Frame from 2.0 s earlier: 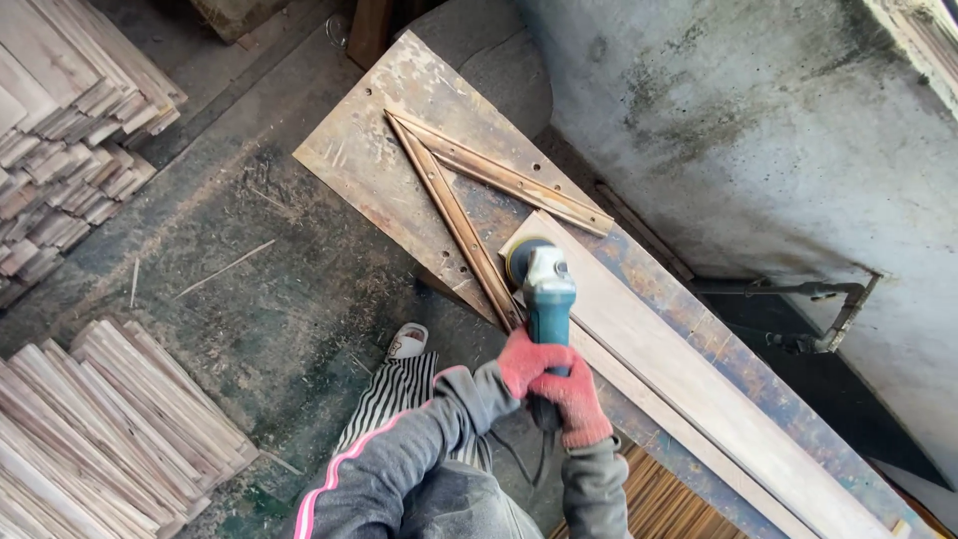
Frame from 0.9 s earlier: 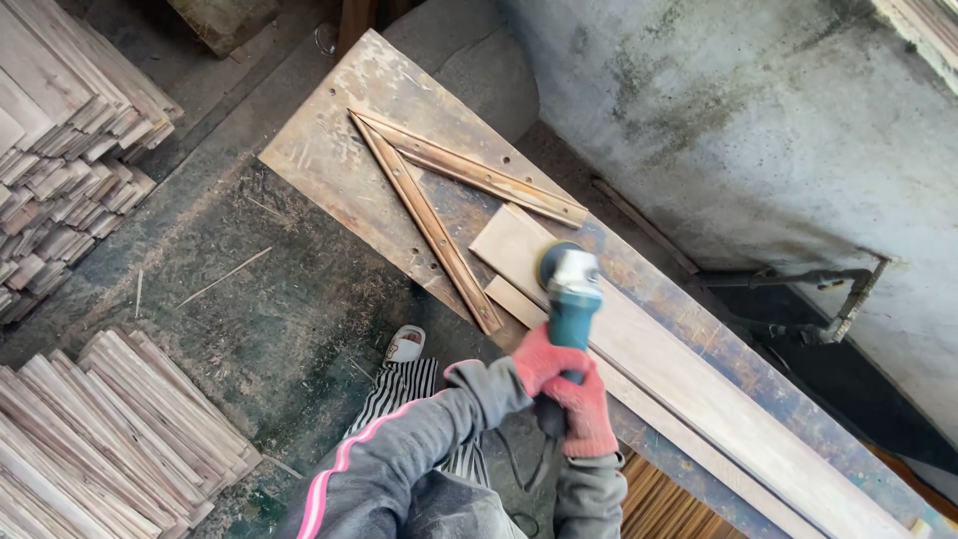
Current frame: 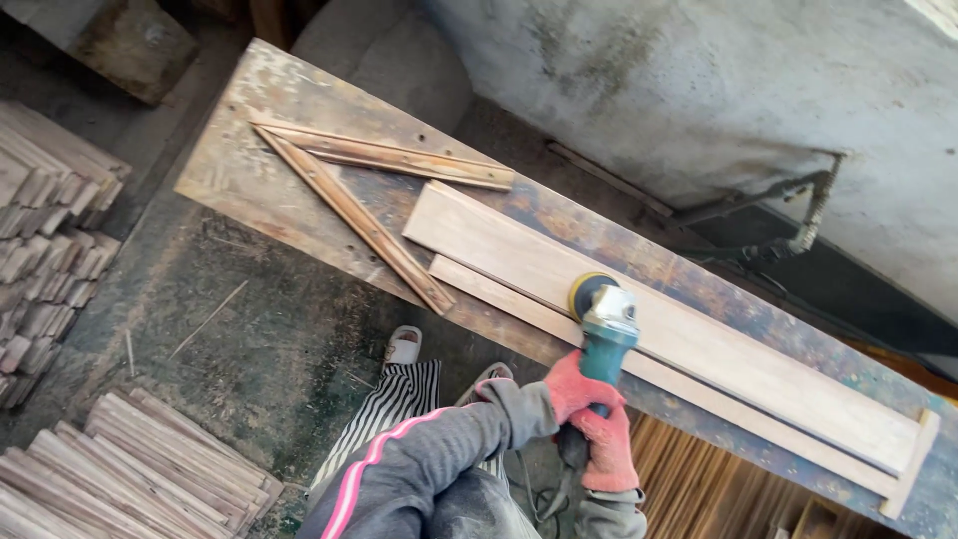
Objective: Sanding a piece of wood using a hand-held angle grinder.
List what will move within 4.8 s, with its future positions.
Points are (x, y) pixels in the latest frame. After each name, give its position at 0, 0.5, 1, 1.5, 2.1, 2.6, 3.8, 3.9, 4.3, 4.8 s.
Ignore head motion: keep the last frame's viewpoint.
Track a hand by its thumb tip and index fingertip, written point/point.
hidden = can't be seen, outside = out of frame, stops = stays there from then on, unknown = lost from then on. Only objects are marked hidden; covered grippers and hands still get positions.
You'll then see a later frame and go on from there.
teal angle grinder with sanding disc: (602, 353) (450, 275) (544, 311) (770, 435) (621, 345) (647, 344) (814, 444) (808, 440) (817, 438) (819, 444)
left hand: (614, 398)/(601, 372) (485, 320)/(469, 299) (573, 354)/(552, 326) (779, 482)/(760, 448) (645, 387)/(627, 362) (664, 382)/(644, 359) (832, 490)/(806, 457) (831, 491)/(804, 458) (841, 485)/(817, 457) (857, 493)/(835, 469)
right hand: (575, 413)/(579, 392) (411, 342)/(443, 314) (512, 370)/(537, 346) (726, 471)/(750, 464) (595, 404)/(618, 378) (632, 401)/(646, 376) (780, 484)/(793, 472) (773, 486)/(787, 469) (788, 484)/(800, 466) (793, 500)/(791, 476)

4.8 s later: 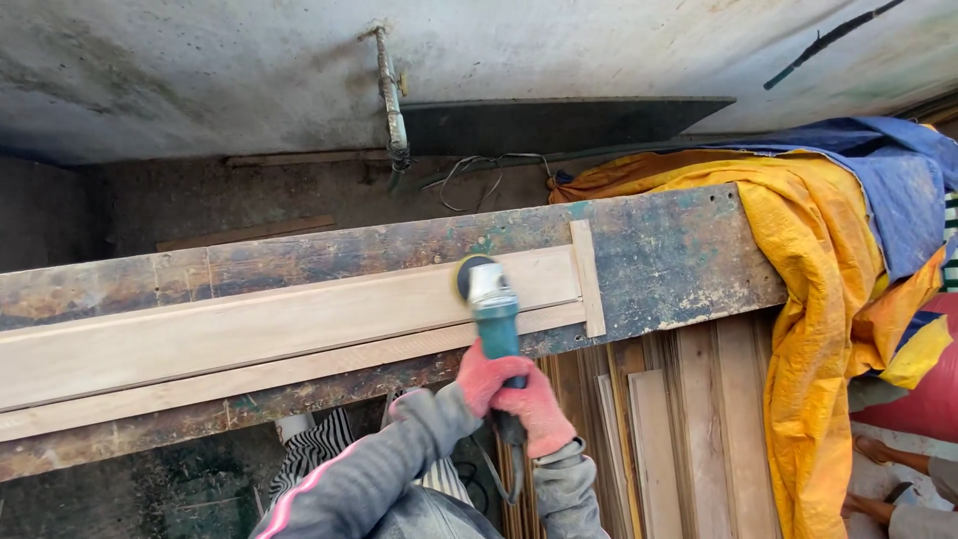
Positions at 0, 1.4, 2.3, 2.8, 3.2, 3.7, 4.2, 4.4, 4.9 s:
teal angle grinder with sanding disc: (497, 331) (563, 332) (557, 305) (579, 314) (504, 330) (581, 318) (519, 340) (468, 353) (488, 353)
left hand: (524, 366)/(513, 349) (583, 370)/(567, 348) (591, 341)/(573, 319) (582, 319)/(586, 329) (544, 361)/(519, 341) (615, 358)/(590, 332) (550, 378)/(528, 356) (508, 386)/(487, 368) (527, 386)/(504, 365)
right hand: (495, 400)/(501, 371) (550, 393)/(552, 375) (534, 365)/(554, 344) (551, 369)/(572, 352) (490, 396)/(509, 368) (558, 375)/(577, 357) (497, 404)/(521, 380) (454, 424)/(470, 383) (477, 423)/(498, 391)

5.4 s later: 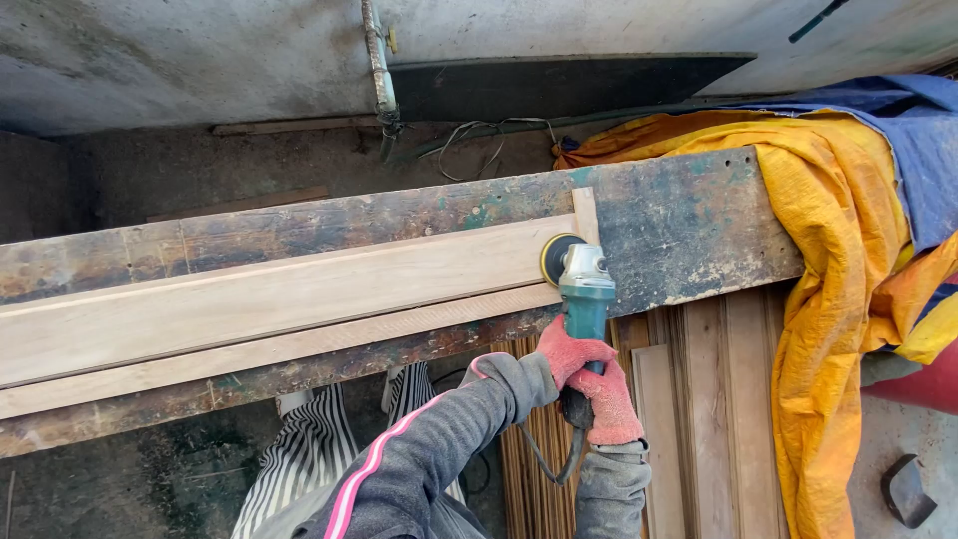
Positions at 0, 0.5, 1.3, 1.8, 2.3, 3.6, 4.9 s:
teal angle grinder with sanding disc: (584, 317) (515, 328) (479, 421) (468, 378) (398, 354) (389, 343) (287, 360)
wide pale wooden board: (247, 302) (247, 302) (222, 292) (231, 304) (252, 295) (253, 289) (245, 291)
left hand: (598, 329)/(585, 328) (538, 364)/(527, 339) (245, 276)/(237, 257) (208, 289)/(190, 261) (146, 309)/(123, 278) (135, 317)/(121, 272) (136, 321)/(122, 275)
right hand: (555, 374)/(579, 356) (510, 393)/(510, 369) (431, 501)/(452, 430) (434, 436)/(455, 398) (364, 409)/(397, 386) (351, 387)/(385, 368) (249, 408)/(291, 374)

